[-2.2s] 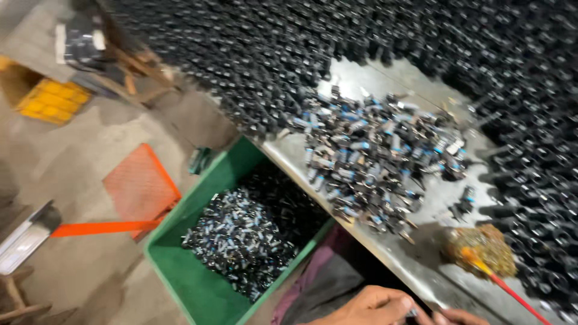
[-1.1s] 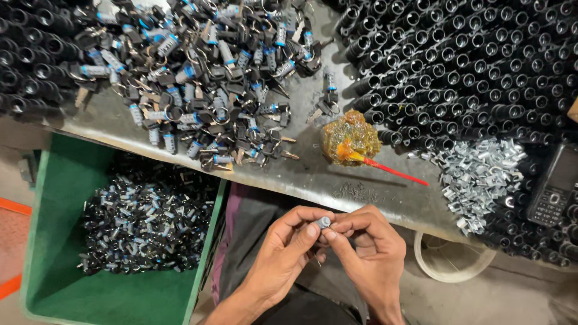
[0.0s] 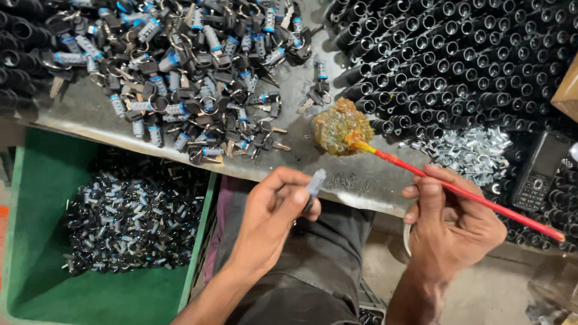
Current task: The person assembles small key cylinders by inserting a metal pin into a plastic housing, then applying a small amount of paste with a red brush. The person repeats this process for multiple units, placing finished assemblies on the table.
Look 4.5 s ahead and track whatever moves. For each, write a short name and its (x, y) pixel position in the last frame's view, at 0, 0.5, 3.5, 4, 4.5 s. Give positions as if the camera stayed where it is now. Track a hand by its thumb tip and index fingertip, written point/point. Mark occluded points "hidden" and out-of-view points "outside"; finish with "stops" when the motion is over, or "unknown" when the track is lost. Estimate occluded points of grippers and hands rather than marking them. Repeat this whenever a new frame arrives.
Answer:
red paste brush: (452, 188) (455, 182) hidden hidden (389, 140)
grey lock cylinder with keys: (314, 184) (318, 200) hidden hidden hidden
left hand: (304, 190)/(309, 184) (296, 201)/(306, 193) (311, 214)/(313, 199) (313, 214)/(313, 198) (309, 219)/(316, 210)

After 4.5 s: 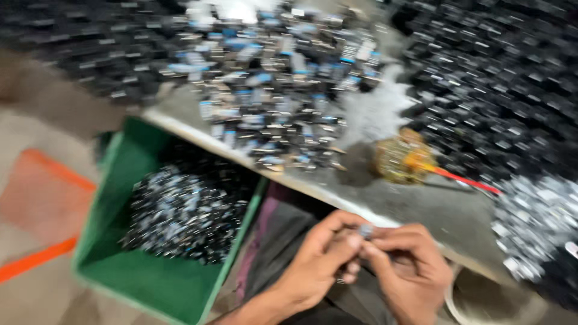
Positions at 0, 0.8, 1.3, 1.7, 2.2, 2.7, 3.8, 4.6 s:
red paste brush: (452, 176) (452, 176) (447, 184) (441, 173) (548, 246) (512, 255) (474, 181) (474, 181)
grey lock cylinder with keys: (364, 233) (354, 223) (373, 216) (364, 216) (378, 204) (381, 210) hidden hidden
grey lock cylinder with keys: hidden hidden hidden hidden hidden hidden (311, 167) (330, 203)
left hand: (357, 239)/(365, 232) (346, 231)/(351, 222) (360, 222)/(364, 215) (353, 221)/(356, 214) (365, 209)/(370, 205) (365, 215)/(374, 214) (320, 168)/(315, 161) (331, 209)/(345, 196)
right hand: (372, 249)/(382, 245) (480, 216)/(438, 188) (500, 217)/(524, 196) (431, 199)/(459, 164) (575, 250)/(569, 245) (555, 269)/(544, 264) (364, 228)/(361, 207) (366, 207)/(370, 198)

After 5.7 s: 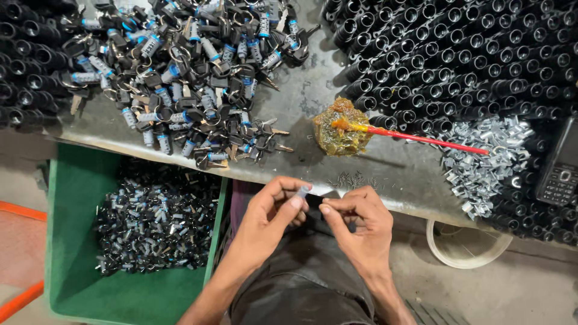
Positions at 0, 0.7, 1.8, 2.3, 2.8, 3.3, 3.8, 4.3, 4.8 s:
red paste brush: (411, 137) (411, 137) (411, 137) (453, 163) (442, 181) (388, 152) stops
grey lock cylinder with keys: (302, 193) (314, 207) (323, 221) (316, 181) (316, 159) (256, 203) hidden hidden hidden
left hand: (299, 199)/(306, 188) (313, 215)/(313, 201) (317, 226)/(311, 217) (309, 191)/(303, 180) (310, 174)/(303, 162) (255, 209)/(244, 198) (243, 160)/(243, 147) (238, 167)/(244, 148) (246, 190)/(237, 173)
right hand: (329, 206)/(331, 203) (324, 217)/(333, 215) (330, 229)/(345, 218) (446, 154)/(443, 146) (444, 175)/(438, 171) (368, 180)/(365, 176) (314, 202)/(313, 194) (330, 207)/(333, 200) (318, 187)/(323, 184)

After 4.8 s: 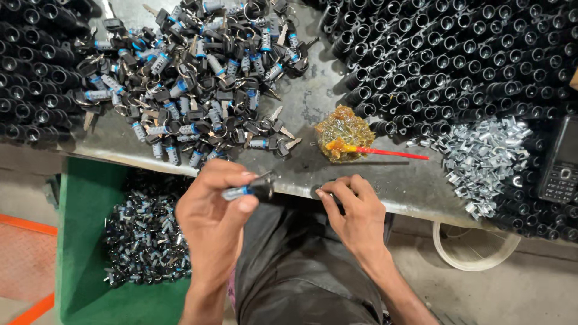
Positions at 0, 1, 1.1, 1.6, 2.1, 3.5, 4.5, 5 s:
red paste brush: (377, 152) (377, 152) (377, 152) (377, 152) (377, 152) (377, 152) (377, 152) (473, 190)
grey lock cylinder with keys: (238, 192) (310, 187) (308, 182) (313, 205) (320, 215) (321, 218) (304, 216) hidden
left hand: (254, 197)/(245, 181) (318, 189)/(313, 187) (314, 188)/(310, 180) (309, 212)/(318, 204) (311, 216)/(325, 210) (317, 221)/(329, 211) (291, 227)/(300, 212) (380, 173)/(380, 164)
right hand: (322, 193)/(327, 189) (330, 207)/(333, 203) (338, 204)/(341, 203) (321, 218)/(330, 216) (327, 224)/(332, 217) (332, 228)/(339, 226) (414, 175)/(387, 155) (410, 193)/(395, 187)

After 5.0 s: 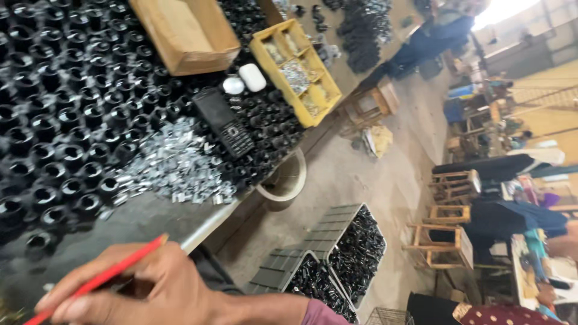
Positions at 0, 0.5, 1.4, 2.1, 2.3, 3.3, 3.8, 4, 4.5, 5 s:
red paste brush: (90, 284) (62, 310) outside outside outside outside outside (51, 310) (114, 273) (84, 266)
left hand: (63, 302)/(46, 299) (48, 316)/(40, 300) outside outside outside outside outside outside outside outside
right hand: (94, 302)/(81, 307) (114, 295)/(98, 294) (96, 319)/(76, 308) outside outside outside (136, 244)/(115, 244) (131, 237)/(123, 228) (140, 243)/(137, 230) outside

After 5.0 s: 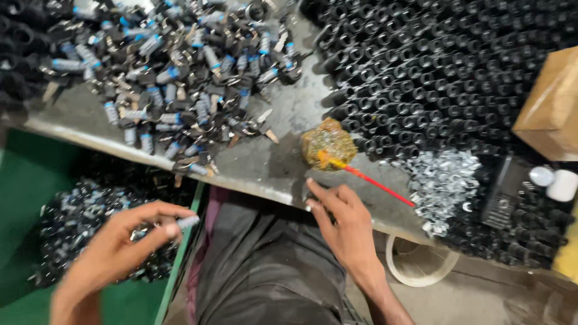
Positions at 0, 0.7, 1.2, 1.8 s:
grey lock cylinder with keys: hidden hidden (228, 160) (251, 223)
left hand: (178, 229)/(187, 216) (233, 183)/(240, 167) (241, 168)/(230, 151) (272, 221)/(274, 199)
right hand: (312, 205)/(312, 184) (298, 214)/(301, 204) (319, 242)/(321, 250) (300, 222)/(291, 228)

